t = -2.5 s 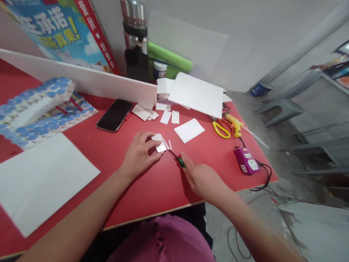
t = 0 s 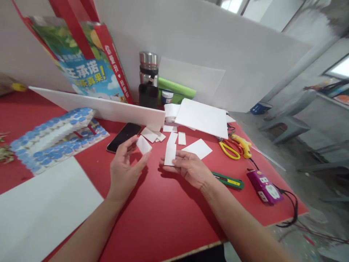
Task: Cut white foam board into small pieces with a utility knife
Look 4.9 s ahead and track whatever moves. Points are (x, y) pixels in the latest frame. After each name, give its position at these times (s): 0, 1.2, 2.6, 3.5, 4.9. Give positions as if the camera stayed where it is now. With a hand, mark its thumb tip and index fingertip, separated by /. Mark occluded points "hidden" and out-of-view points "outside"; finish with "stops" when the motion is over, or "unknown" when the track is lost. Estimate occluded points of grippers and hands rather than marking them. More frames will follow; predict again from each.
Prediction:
small white foam rectangle: (144, 145) (142, 148) (148, 148) (160, 169) (160, 172)
wide white foam board piece: (198, 149) (198, 149) (166, 169) (170, 165) (170, 168)
long white foam strip: (170, 153) (154, 135) (157, 138) stops
left hand: (148, 152)/(137, 138) (150, 153)/(131, 135) (153, 155)/(142, 141) (165, 178)/(161, 161) (155, 167)/(159, 166)
right hand: (169, 161)/(167, 155) (159, 135)/(157, 134) (178, 174)/(163, 159) (176, 175)/(165, 159) (166, 180)/(159, 168)

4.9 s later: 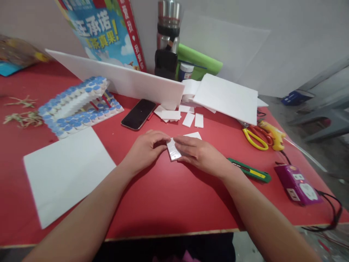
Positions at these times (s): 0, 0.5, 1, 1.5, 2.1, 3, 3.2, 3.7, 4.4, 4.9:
green utility knife: (249, 170) (249, 170) (249, 170) (249, 170) (249, 170) (249, 170) (249, 170) (249, 170) (222, 152) (187, 145)
left hand: (168, 144)/(172, 143) (168, 144)/(171, 144) (165, 142)/(172, 142) (170, 149)/(174, 144) (167, 141)/(171, 144) (164, 135)/(168, 138) (177, 156)/(174, 150) (177, 156)/(175, 151) (178, 154)/(176, 149) (177, 153)/(177, 150)
right hand: (178, 158)/(172, 146) (178, 158)/(172, 147) (178, 159)/(172, 149) (178, 158)/(171, 148) (179, 159)/(171, 149) (179, 159)/(170, 150) (179, 158)/(171, 149) (204, 151)/(199, 140) (226, 156)/(218, 158) (191, 155)/(187, 136)

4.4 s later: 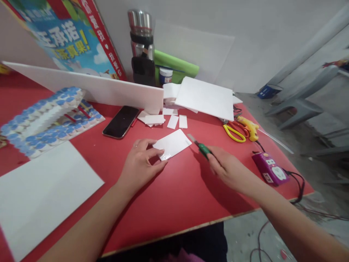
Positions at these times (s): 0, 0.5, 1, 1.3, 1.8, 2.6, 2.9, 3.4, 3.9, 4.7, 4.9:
green utility knife: (205, 151) (171, 148) (167, 148) (169, 150) (177, 159) (208, 161) (216, 148) (213, 151) (214, 156) stops
small white foam rectangle: (161, 151) (164, 151) (163, 151) (163, 151) (164, 150) (158, 146) (152, 140) (142, 146) (139, 145) (135, 142) (135, 142)
small white foam rectangle: hidden hidden hidden hidden hidden (159, 149) (155, 144) (154, 145) (155, 146) (165, 150) (164, 150)
left hand: (165, 158)/(163, 154) (164, 157)/(164, 155) (164, 157)/(164, 155) (165, 158)/(163, 156) (166, 158)/(164, 154) (163, 158)/(158, 139) (159, 151)/(153, 133) (144, 153)/(143, 135) (158, 152)/(156, 137) (171, 161)/(169, 141) (171, 159)/(168, 142)
right hand: (208, 154)/(202, 157) (177, 158)/(172, 140) (176, 160)/(169, 142) (177, 159)/(171, 151) (185, 169)/(178, 157) (207, 166)/(202, 151) (216, 152)/(216, 147) (209, 151)/(217, 150) (180, 148)/(177, 137) (179, 155)/(177, 152) (180, 155)/(176, 151)

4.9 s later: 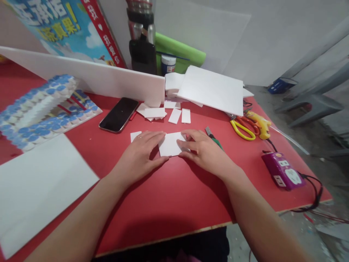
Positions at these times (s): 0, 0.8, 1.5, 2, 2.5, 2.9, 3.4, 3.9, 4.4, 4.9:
green utility knife: (216, 142) (216, 142) (216, 142) (216, 142) (216, 142) (216, 142) (216, 142) (216, 142) (216, 142) (201, 150)
left hand: (171, 156)/(167, 137) (166, 161)/(161, 128) (153, 139)/(159, 129) (161, 151)/(159, 146) (155, 139)/(159, 143) (152, 139)/(157, 146) (130, 137)/(141, 121) (171, 161)/(167, 147) (168, 156)/(167, 148) (170, 154)/(167, 147)
right hand: (181, 151)/(177, 147) (170, 155)/(164, 151) (167, 157)/(164, 152) (166, 156)/(163, 150) (167, 156)/(164, 150) (167, 157)/(164, 151) (168, 157)/(163, 152) (169, 156)/(163, 149) (211, 150)/(218, 138) (201, 154)/(192, 151)

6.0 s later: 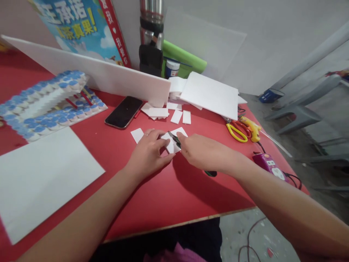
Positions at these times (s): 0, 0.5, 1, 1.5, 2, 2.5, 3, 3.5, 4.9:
green utility knife: (183, 146) (187, 155) (193, 166) (217, 141) stops
wide white foam board piece: (176, 139) (178, 139) (178, 140) (180, 139) (178, 139) (176, 141) (178, 139) hidden (188, 142)
small white foam rectangle: (170, 143) (170, 144) (169, 143) (161, 139) (159, 127) (155, 127) (157, 130) (153, 126) (149, 117)
small white foam rectangle: hidden hidden hidden (162, 142) (160, 128) (156, 128) (156, 124) (158, 135) (158, 135)
left hand: (173, 151)/(168, 150) (174, 152)/(169, 147) (173, 152)/(170, 146) (163, 144)/(162, 133) (160, 132)/(158, 120) (144, 119)/(157, 125) (150, 125)/(159, 124) (160, 138)/(152, 114) (156, 127)/(145, 111)
right hand: (185, 148)/(179, 143) (195, 161)/(187, 153) (204, 178)/(195, 164) (218, 147)/(220, 134) (178, 142)/(170, 123) (166, 156)/(166, 136) (172, 150)/(163, 136) (177, 142)/(164, 136) (280, 205)/(274, 197)

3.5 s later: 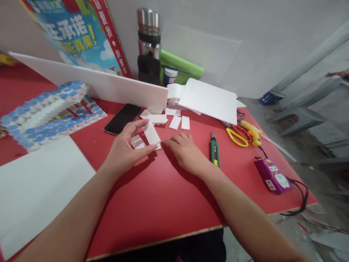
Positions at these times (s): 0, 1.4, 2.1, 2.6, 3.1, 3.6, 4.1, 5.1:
wide white foam board piece: hidden (186, 149) (180, 139) (185, 136) (176, 141) (173, 141) (174, 148) (176, 153)
small white foam rectangle: (151, 133) (147, 125) (154, 133) (158, 134) (166, 142) (165, 144) (168, 150) (173, 154)
left hand: (159, 145)/(150, 122) (154, 135)/(143, 119) (160, 144)/(150, 123) (164, 146)/(154, 123) (172, 155)/(171, 133) (172, 155)/(171, 136) (175, 160)/(175, 140) (178, 165)/(176, 149)
right hand: (176, 148)/(163, 143) (286, 217)/(279, 208) (180, 151)/(181, 136) (181, 138)/(178, 136) (175, 144)/(168, 141) (173, 143)/(167, 141) (177, 141)/(176, 142) (177, 162)/(168, 143)

